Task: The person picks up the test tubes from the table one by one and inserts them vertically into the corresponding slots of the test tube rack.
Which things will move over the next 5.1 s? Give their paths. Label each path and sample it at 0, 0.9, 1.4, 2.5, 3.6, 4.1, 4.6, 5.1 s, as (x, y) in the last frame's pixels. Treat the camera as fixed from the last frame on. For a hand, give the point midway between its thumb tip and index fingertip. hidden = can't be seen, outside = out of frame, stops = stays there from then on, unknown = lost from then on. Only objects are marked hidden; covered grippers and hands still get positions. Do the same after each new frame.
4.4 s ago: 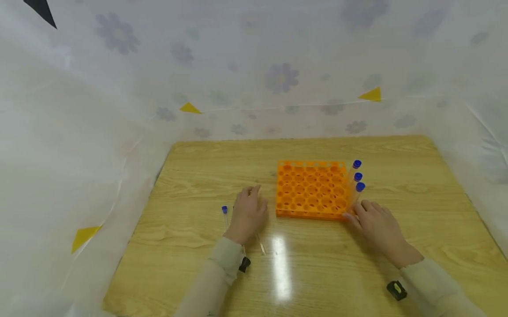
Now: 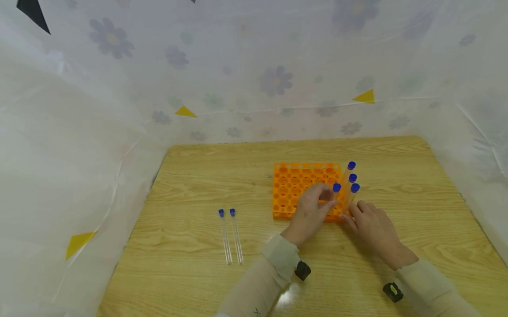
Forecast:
clear test tube with blue cap: (237, 237) (237, 237) (237, 237) (237, 237) (237, 237) (239, 236) (243, 234) (249, 228)
left hand: (340, 197) (339, 197) (325, 197) (246, 203) (236, 223) (240, 222) (245, 231) (253, 228)

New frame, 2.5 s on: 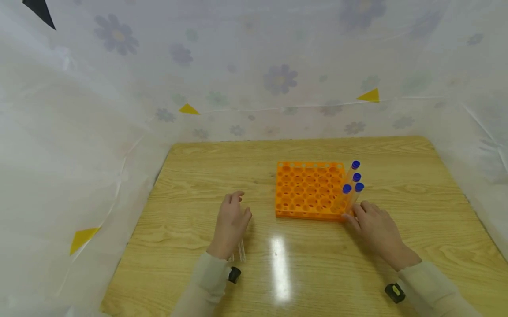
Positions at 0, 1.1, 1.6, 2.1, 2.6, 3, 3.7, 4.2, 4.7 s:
clear test tube with blue cap: (240, 240) (240, 235) (242, 234) (246, 232) (252, 226) (260, 214) (278, 201) (293, 191) (310, 179)
left hand: (249, 202) (239, 221) (243, 220) (247, 229) (255, 226) (264, 213) (284, 195) (299, 186) (315, 177)

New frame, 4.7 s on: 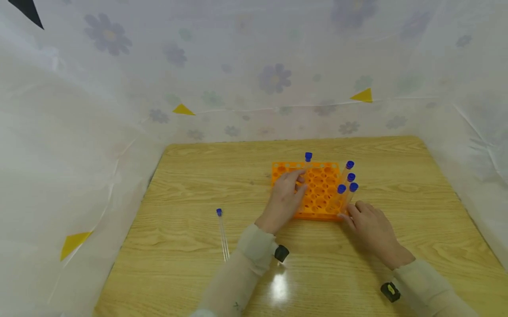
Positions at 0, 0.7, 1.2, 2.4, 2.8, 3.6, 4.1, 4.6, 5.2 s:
clear test tube with blue cap: (305, 180) (320, 177) (325, 180) (328, 189) stops
left hand: (310, 177) (329, 173) (335, 177) (335, 186) (334, 186) (301, 183) (266, 181) (239, 190) (224, 199)

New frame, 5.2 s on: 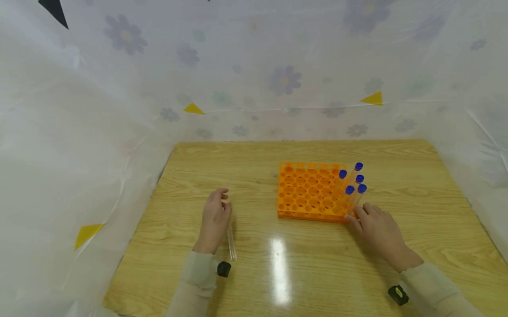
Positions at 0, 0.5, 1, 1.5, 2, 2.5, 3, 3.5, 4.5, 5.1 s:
clear test tube with blue cap: (231, 234) (231, 234) (231, 233) (231, 233) (235, 228) (252, 210) (275, 196) (302, 180) (328, 170) (333, 173)
left hand: (232, 197) (228, 209) (231, 222) (231, 225) (238, 219) (256, 205) (280, 192) (306, 181) (334, 167) (340, 169)

